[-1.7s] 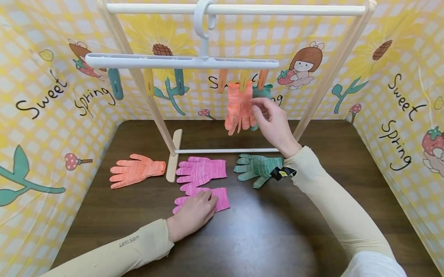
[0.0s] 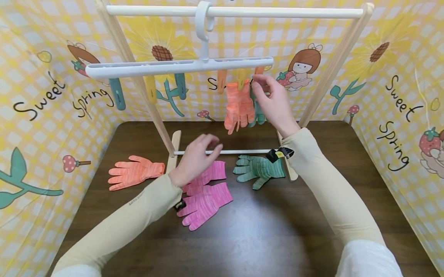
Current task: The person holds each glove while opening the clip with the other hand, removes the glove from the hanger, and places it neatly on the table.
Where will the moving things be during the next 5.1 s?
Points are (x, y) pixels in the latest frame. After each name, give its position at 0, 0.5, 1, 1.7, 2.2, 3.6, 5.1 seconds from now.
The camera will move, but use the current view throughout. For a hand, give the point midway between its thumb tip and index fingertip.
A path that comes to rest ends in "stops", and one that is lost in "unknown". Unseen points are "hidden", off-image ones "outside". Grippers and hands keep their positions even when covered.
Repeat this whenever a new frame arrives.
orange knit glove: (239, 106) (236, 105) (238, 111) (237, 119) (238, 122) (234, 125) (174, 165)
left hand: (213, 145) (223, 103) (227, 99) (223, 100) (224, 102) (220, 113) (166, 161)
right hand: (245, 81) (239, 81) (236, 79) (231, 80) (230, 81) (231, 80) (244, 92)

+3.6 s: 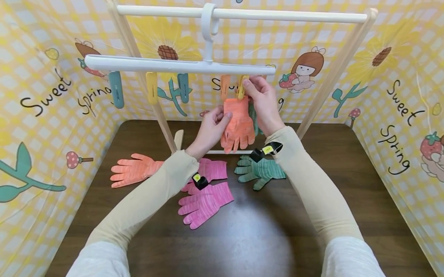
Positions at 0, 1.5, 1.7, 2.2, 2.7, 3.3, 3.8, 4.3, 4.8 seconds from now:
orange knit glove: (238, 125) (178, 163) (171, 168) (159, 170) (141, 172) (131, 198) stops
left hand: (224, 113) (169, 159) (163, 162) (152, 167) (134, 171) (140, 196) (147, 199) stops
right hand: (235, 81) (248, 92) (250, 103) (260, 128) (268, 141) (268, 145) stops

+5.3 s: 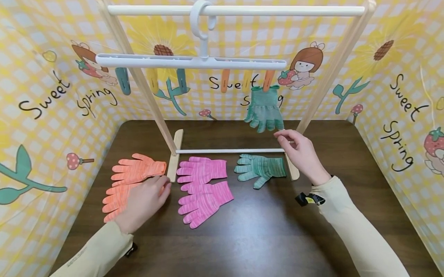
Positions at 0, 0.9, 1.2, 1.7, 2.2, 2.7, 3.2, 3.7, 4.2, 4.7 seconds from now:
green knit glove: (264, 109) (264, 109) (264, 109) (264, 109) (264, 109) (267, 107) (265, 110) (267, 112) (267, 124) (262, 134)
left hand: (163, 184) (211, 157) (217, 151) (229, 135) (238, 116) (248, 99) (254, 101) (255, 102) (253, 117) (247, 125)
right hand: (268, 137) (273, 125) (273, 122) (274, 116) (274, 103) (268, 81) (261, 78) stops

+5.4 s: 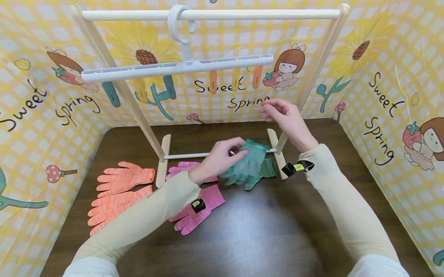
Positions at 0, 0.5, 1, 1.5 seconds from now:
green knit glove: (248, 163) (256, 199) (258, 203) (259, 207)
left hand: (241, 151) (255, 185) (260, 181) (258, 187)
right hand: (255, 105) (264, 119) (267, 136) (268, 148)

